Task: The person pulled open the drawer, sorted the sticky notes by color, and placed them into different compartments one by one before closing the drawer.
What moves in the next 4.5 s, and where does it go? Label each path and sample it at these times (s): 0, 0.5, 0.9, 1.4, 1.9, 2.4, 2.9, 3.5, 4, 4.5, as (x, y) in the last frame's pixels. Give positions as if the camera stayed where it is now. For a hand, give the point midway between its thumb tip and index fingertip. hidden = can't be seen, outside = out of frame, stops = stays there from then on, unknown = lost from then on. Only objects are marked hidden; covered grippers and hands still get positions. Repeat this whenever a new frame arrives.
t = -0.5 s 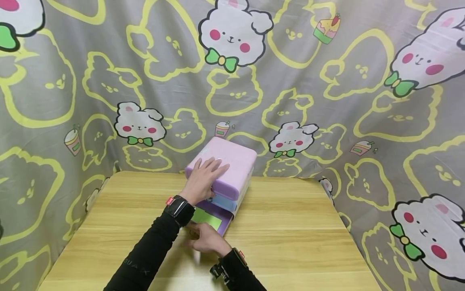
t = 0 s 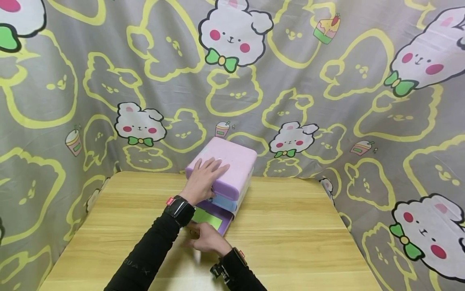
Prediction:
purple plastic drawer: (211, 219) (212, 218) (213, 217) (213, 217) (214, 215) (215, 213) (215, 211) stops
right hand: (185, 238) (185, 236) (187, 234) (188, 234) (190, 232) (193, 228) (194, 224) (198, 218) (199, 216) (199, 214)

